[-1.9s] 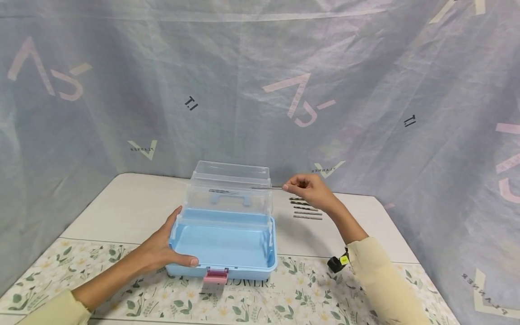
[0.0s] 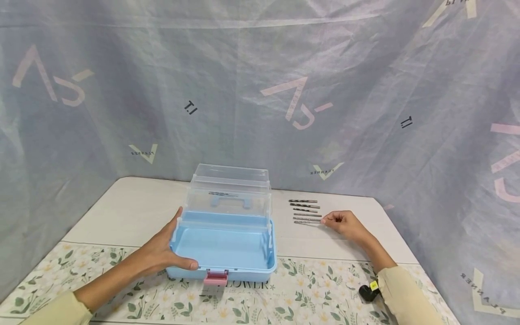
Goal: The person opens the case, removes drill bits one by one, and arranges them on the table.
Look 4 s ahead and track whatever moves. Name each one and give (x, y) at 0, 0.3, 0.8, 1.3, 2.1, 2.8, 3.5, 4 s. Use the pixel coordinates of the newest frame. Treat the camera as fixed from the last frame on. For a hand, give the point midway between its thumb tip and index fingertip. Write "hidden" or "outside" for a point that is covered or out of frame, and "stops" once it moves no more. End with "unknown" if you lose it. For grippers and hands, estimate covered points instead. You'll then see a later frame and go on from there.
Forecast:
right hand: (323, 223) (323, 226) (322, 225) (322, 225) (310, 211) (287, 195) (261, 178) (241, 185)

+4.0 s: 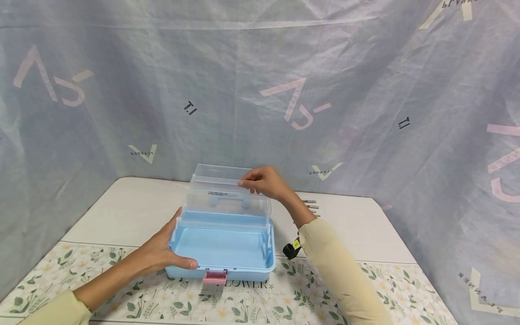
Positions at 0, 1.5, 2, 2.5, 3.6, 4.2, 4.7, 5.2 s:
black twist drill bit: (221, 193) (224, 188) (224, 188) (222, 189) (245, 185) (260, 189) (271, 192) (285, 197)
right hand: (240, 185) (234, 191) (233, 192) (233, 192) (258, 190) (274, 194) (285, 197) (299, 202)

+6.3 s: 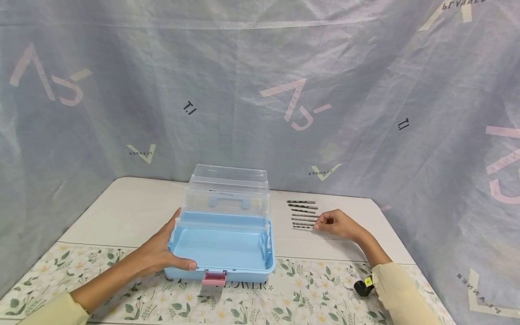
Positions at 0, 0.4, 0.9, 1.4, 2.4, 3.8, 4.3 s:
right hand: (317, 229) (316, 229) (316, 230) (316, 229) (300, 204) (253, 185) (236, 186)

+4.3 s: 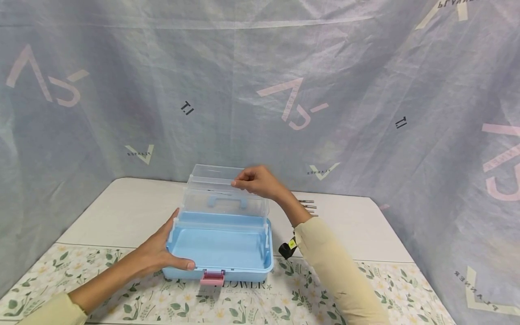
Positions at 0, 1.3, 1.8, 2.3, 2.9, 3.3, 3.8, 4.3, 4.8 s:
thin black drill bit: (219, 191) (221, 190) (219, 190) (223, 187) (245, 185) (266, 189) (289, 202) (301, 221) (303, 232)
right hand: (234, 186) (228, 192) (229, 190) (233, 190) (257, 189) (277, 193) (299, 207) (311, 224) (313, 233)

